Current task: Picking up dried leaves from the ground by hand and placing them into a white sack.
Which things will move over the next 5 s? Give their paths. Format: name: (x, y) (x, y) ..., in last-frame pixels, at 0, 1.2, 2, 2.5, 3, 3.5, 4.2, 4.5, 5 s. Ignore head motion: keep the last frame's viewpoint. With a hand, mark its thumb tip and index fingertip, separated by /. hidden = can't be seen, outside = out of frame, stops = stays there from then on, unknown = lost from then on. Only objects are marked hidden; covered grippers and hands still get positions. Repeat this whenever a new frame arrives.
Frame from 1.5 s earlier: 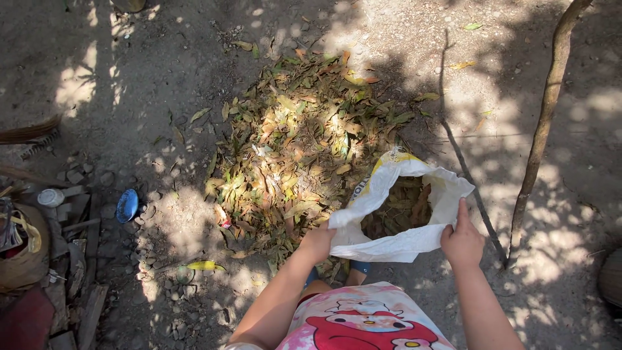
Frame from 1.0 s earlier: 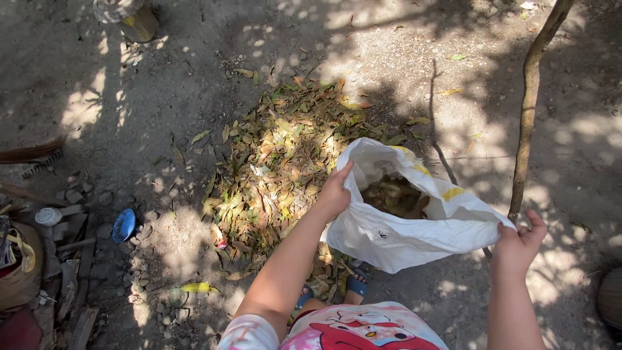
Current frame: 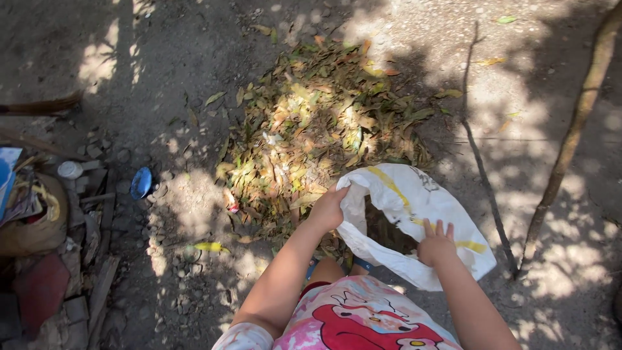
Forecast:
white woven sack with yellow stripe: (410, 226) (385, 215) (402, 232) (396, 230) (391, 228) (386, 225) (365, 243) (357, 242) (355, 244)
handful of dried leaves: hidden hidden hidden (283, 170) (277, 170) (277, 153) (278, 171) (285, 190) (345, 246)
left hand: (335, 208)/(350, 187) (315, 202)/(326, 187) (298, 183)/(285, 172) (296, 176)/(276, 178) (283, 180)/(282, 185) (279, 166)/(276, 171) (273, 176)/(267, 173) (278, 196)/(283, 183) (327, 241)/(340, 231)
right hand: (419, 255)/(422, 248) (442, 216)/(460, 211) (453, 234)/(473, 225) unknown

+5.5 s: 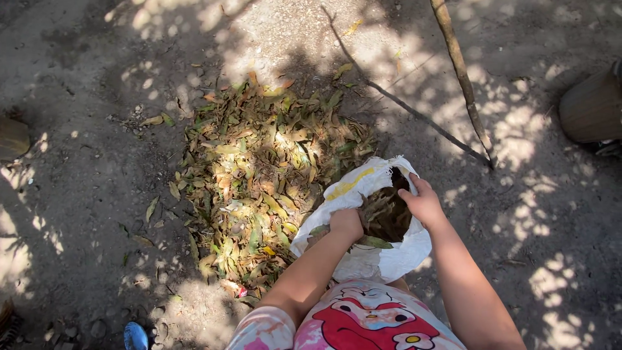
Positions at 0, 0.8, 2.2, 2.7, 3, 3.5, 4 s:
white woven sack with yellow stripe: (369, 222) (369, 220) (381, 207) (379, 211) (377, 213) (374, 217) (364, 223)
left hand: (359, 225)/(356, 217) (343, 203)/(343, 196) (274, 223)/(254, 221) (263, 205)/(232, 201) (256, 211)/(246, 209) (246, 213)/(238, 213) (243, 218)/(235, 215)
right hand: (401, 191)/(411, 173) (405, 188)/(415, 173) (419, 187)/(431, 172) unknown

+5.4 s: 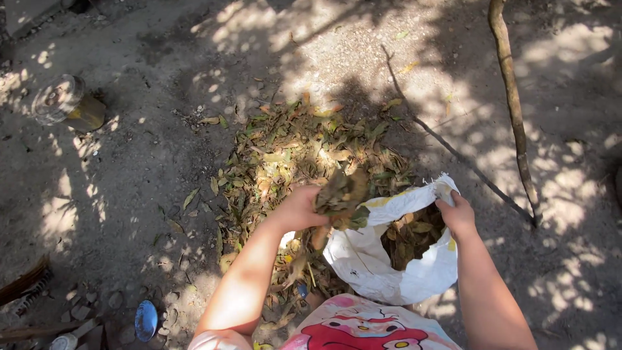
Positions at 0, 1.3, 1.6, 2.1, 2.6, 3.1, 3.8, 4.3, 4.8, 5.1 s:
white woven sack with yellow stripe: (397, 243) (399, 223) (392, 222) (377, 222) (373, 230) (366, 246) (280, 275) (266, 292) (265, 297) (249, 303)
handful of dried leaves: (340, 201) (405, 216) hidden hidden hidden hidden hidden hidden hidden hidden
left hand: (329, 223)/(332, 209) (394, 220)/(395, 192) (391, 212)/(390, 187) (326, 218)/(295, 210) (305, 244)/(297, 251) (286, 279)/(282, 273) outside/(192, 345) outside outside outside
right hand: (437, 200)/(452, 191) (438, 208)/(448, 197) (433, 208)/(442, 195) (426, 209)/(430, 191) (427, 206)/(428, 185) (413, 187)/(413, 168) (309, 166)/(304, 144) (289, 224)/(282, 207) (309, 263)/(315, 249) (289, 252)/(289, 245)

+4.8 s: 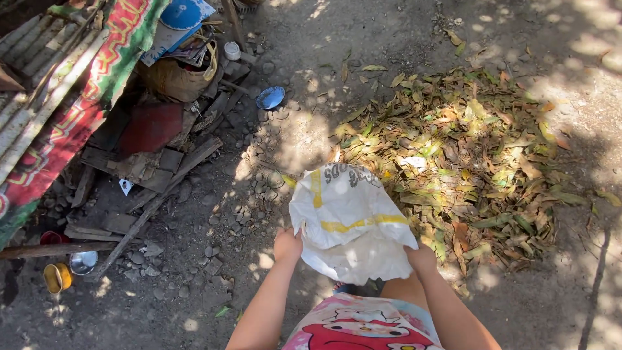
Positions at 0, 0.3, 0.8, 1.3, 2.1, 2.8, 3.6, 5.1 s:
white woven sack with yellow stripe: (350, 222) (341, 212) (341, 208) (351, 195) (360, 164) (383, 57) (410, 7) (406, 34)
left hand: (299, 229)/(294, 230) (276, 225)/(272, 206) (300, 211)/(297, 207) (286, 150)/(290, 150) (310, 113)/(317, 112) outside outside outside
right hand: (400, 245)/(413, 243) (403, 222)/(405, 218) (403, 221)/(409, 214) (423, 188)/(420, 183) (440, 167)/(438, 161) (491, 68)/(492, 61) outside (385, 78)/(403, 95)

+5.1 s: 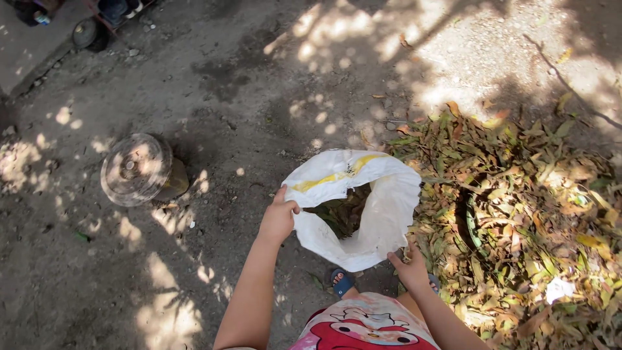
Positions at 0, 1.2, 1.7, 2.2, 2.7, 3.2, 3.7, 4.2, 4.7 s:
white woven sack with yellow stripe: (355, 209) (338, 193) (343, 181) (367, 159) (333, 160) (324, 156) (336, 171) (335, 163) (335, 152)
left hand: (289, 209)/(294, 205) (300, 187)/(292, 163) (293, 178)/(283, 152) (302, 166)/(297, 136) (293, 162)/(293, 123) (313, 163)/(310, 137) (306, 196)/(309, 171) (316, 164)/(311, 135) (316, 146)/(311, 125)
right hand: (390, 253)/(414, 240) (364, 218)/(375, 220) (406, 194)/(414, 189) (386, 180)/(388, 176) (387, 157)/(390, 140) (384, 159)/(384, 152) (391, 174)/(390, 167) (388, 178)/(380, 164) (420, 174)/(426, 167)

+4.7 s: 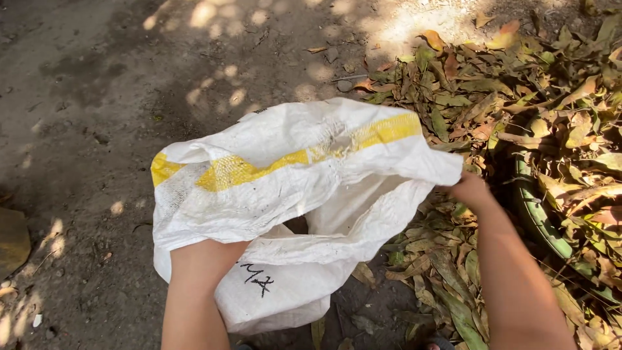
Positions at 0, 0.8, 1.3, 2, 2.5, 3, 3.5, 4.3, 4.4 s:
white woven sack with yellow stripe: (296, 209) (288, 201) (296, 208) (310, 209) (310, 211) (305, 211) (305, 212) (297, 218) (297, 221)
handful of brown and green leaves: hidden (430, 199) (453, 182) (535, 104) (489, 132) (344, 239) (314, 201) (306, 199) (306, 199)
left hand: (262, 210)/(243, 180) (257, 212)/(238, 179) (259, 223)/(247, 201) (233, 235)/(206, 197) (260, 235)/(251, 222) (259, 241)/(252, 217) (248, 246)/(239, 244) (241, 240)/(236, 243) (239, 238)/(234, 238)
right hand: (436, 189)/(440, 177) (419, 223)/(408, 207) (438, 201)/(439, 187) (519, 131)/(521, 111) (489, 158)/(466, 135) (341, 212)/(343, 214) (332, 196)/(323, 180) (335, 206)/(339, 172) (344, 207)/(345, 169)

